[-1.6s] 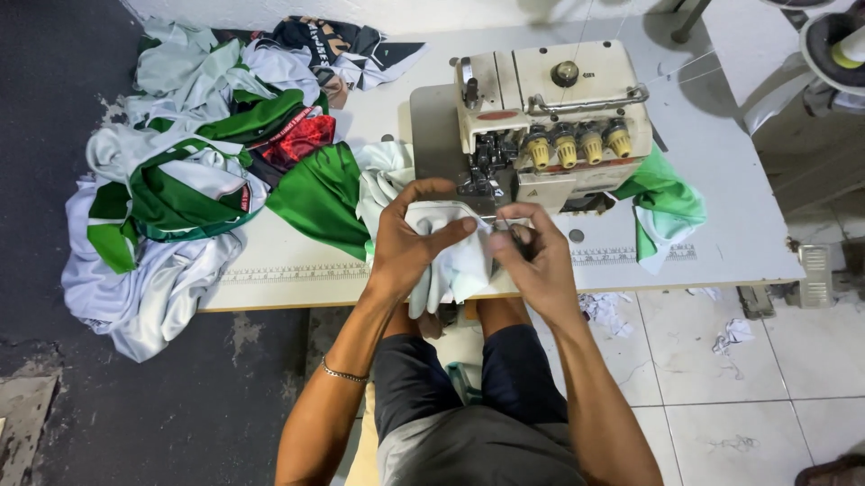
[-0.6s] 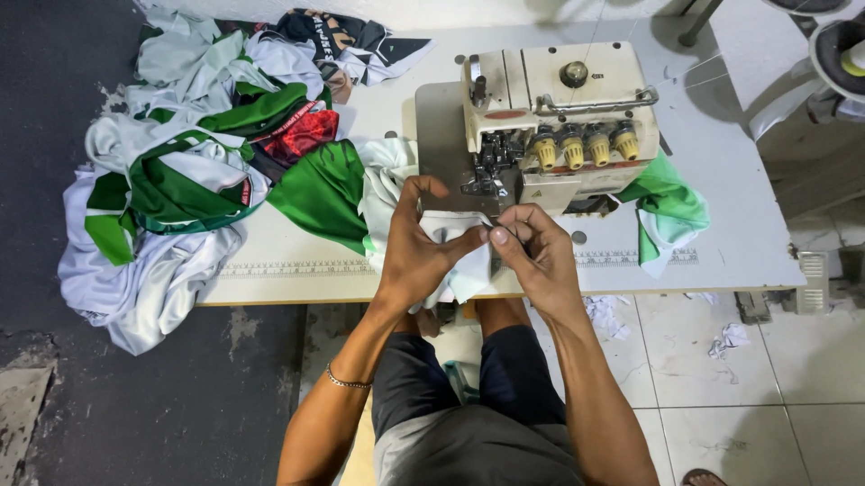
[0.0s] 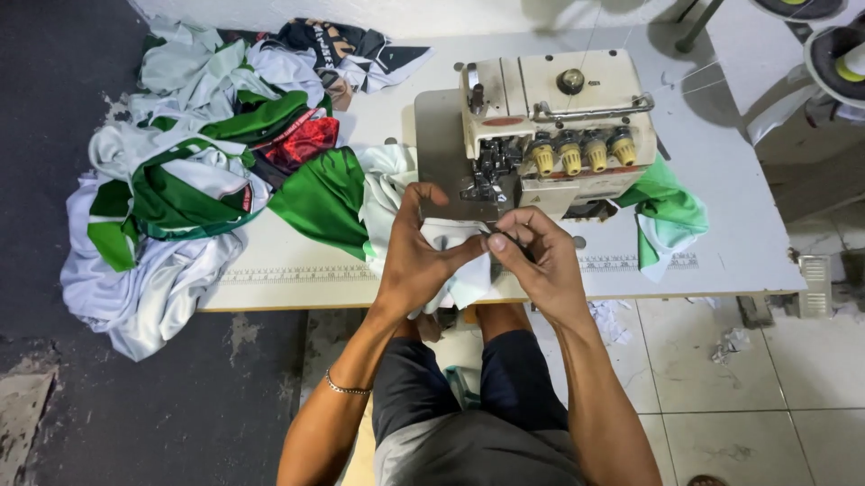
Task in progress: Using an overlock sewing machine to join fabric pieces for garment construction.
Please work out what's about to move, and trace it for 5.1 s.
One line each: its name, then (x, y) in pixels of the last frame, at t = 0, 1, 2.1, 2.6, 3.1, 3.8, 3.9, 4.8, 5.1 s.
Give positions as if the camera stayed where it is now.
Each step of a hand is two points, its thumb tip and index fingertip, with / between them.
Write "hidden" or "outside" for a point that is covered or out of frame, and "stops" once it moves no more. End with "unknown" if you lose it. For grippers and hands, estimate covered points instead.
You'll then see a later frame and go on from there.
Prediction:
left hand: (484, 238)/(441, 203) (490, 266)/(460, 244) (479, 235)/(443, 202) (478, 229)/(436, 201) (480, 232)/(438, 205) (484, 242)/(444, 212) (483, 242)/(443, 211) (478, 243)/(440, 209) (475, 242)/(436, 208)

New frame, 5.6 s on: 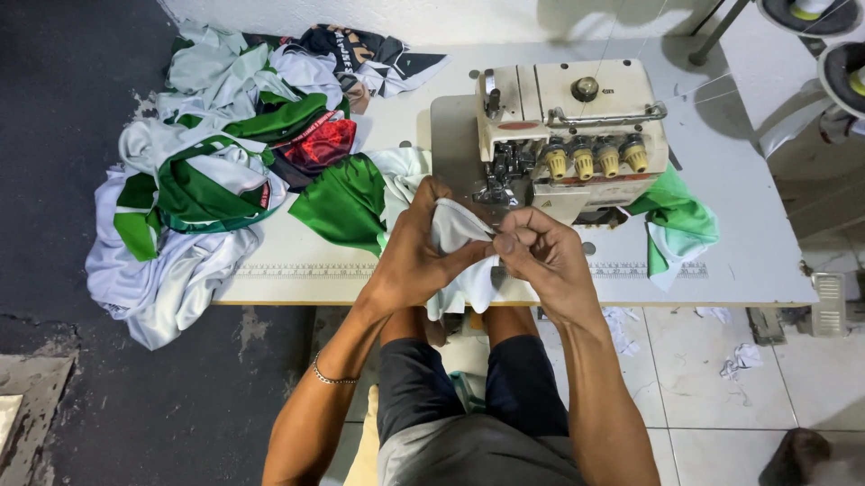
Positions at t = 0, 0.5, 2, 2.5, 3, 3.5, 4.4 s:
small metal thread snips: (503, 234) (519, 230) (512, 245) (513, 248) (518, 247) (563, 245) (529, 222)
left hand: (497, 248)/(456, 212) (495, 247)/(457, 209) (505, 258)/(473, 220) (504, 264)/(470, 231) (506, 272)/(470, 236) (456, 260)/(458, 256) (484, 221)/(452, 174)
right hand: (498, 241)/(498, 235) (521, 223)/(515, 223) (501, 251)/(504, 246) (502, 253)/(507, 247) (516, 240)/(514, 246) (511, 255)/(527, 260) (526, 224)/(517, 216)

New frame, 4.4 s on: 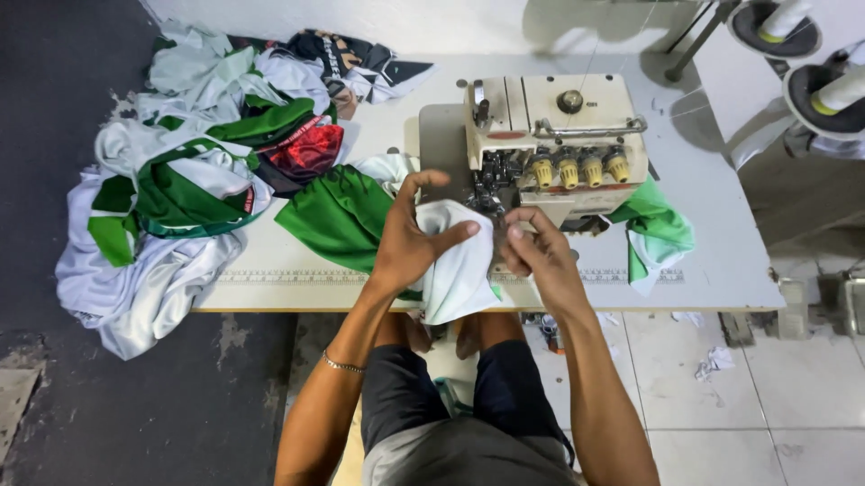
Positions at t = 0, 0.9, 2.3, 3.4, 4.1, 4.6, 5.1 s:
small metal thread snips: (516, 229) (498, 242) (491, 250) (501, 253) (490, 243) (497, 250) (494, 254)
left hand: (472, 228)/(441, 182) (467, 250)/(443, 191) (483, 254)/(452, 192) (461, 252)/(444, 227) (472, 249)/(439, 220) (478, 260)/(446, 230) (482, 268)/(452, 237)
right hand: (513, 232)/(504, 224) (497, 250)/(495, 241) (481, 256)/(484, 247) (471, 251)/(472, 252) (485, 250)/(485, 239) (486, 254)/(487, 250) (485, 259)/(485, 250)

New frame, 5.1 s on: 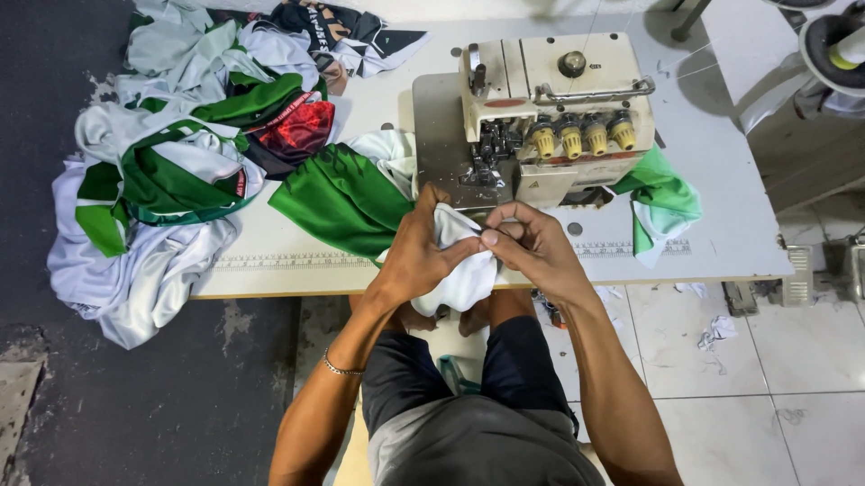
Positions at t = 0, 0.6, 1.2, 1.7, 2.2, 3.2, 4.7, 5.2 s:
green and white jersey: (385, 213) (386, 213) (385, 214) (403, 231) (369, 218) stops
small metal thread snips: (495, 231) (500, 233) (508, 238) (537, 228) (503, 238) (496, 226) stops
left hand: (483, 246)/(451, 214) (486, 245)/(452, 217) (486, 258)/(457, 224) (410, 206)/(419, 206) (472, 218)/(420, 178) (470, 225)/(429, 192) (472, 226)/(423, 183) (474, 227)/(425, 182)

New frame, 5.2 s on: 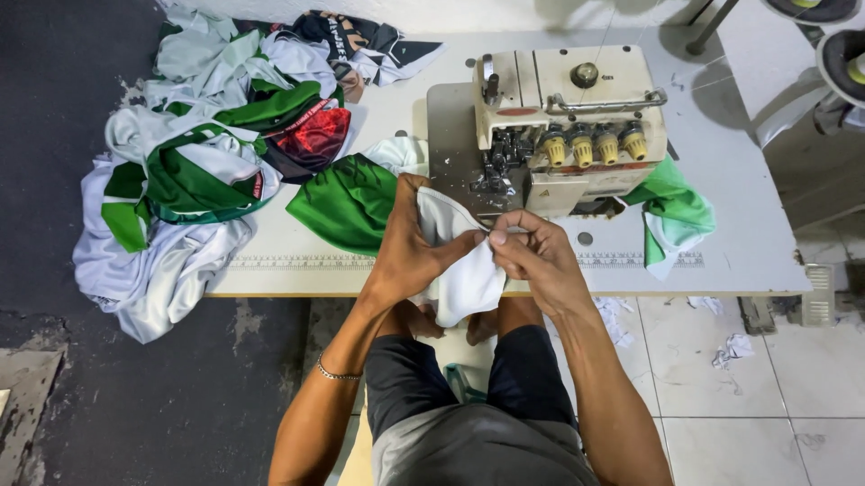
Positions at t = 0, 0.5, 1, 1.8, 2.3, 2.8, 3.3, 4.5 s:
left hand: (484, 232)/(436, 188) (483, 237)/(440, 194) (483, 235)/(442, 191) (483, 230)/(440, 191) (480, 240)/(437, 201) (476, 236)/(429, 197) (480, 238)/(435, 200) (481, 244)/(436, 205)

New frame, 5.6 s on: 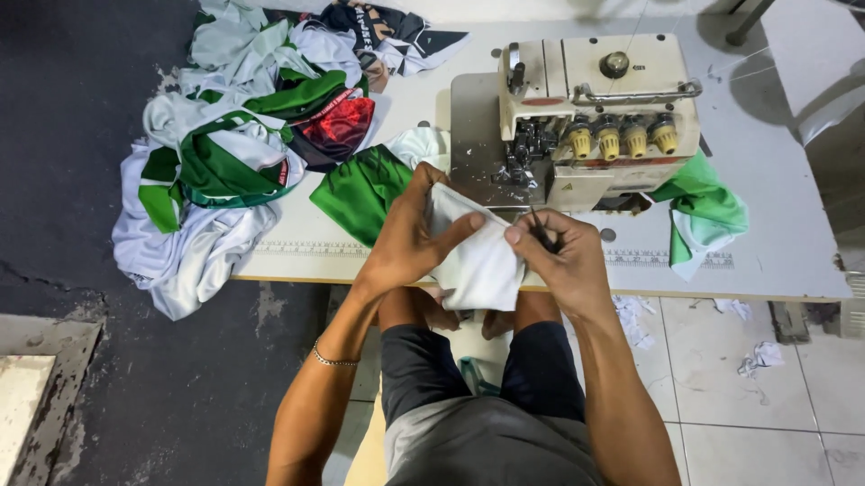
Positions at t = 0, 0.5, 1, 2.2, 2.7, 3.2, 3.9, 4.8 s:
green and white jersey: (395, 198) (391, 202) (395, 204) (389, 202) (401, 202) (425, 236) (443, 221) (450, 223)
small metal thread snips: (542, 232) (525, 214) (524, 216) (518, 210) (527, 211) (558, 212) (534, 222) (544, 215)
left hand: (482, 221)/(448, 192) (494, 220)/(457, 189) (503, 228)/(468, 192) (504, 228)/(470, 189) (505, 229)/(473, 188) (447, 216)/(433, 206) (449, 175)/(456, 169) (506, 208)/(499, 191)
right hand: (508, 234)/(515, 238) (514, 221)/(511, 208) (508, 222)/(506, 217) (503, 214)/(500, 209) (523, 202)/(513, 205) (505, 210)/(518, 207) (490, 212)/(499, 201) (535, 223)/(534, 215)

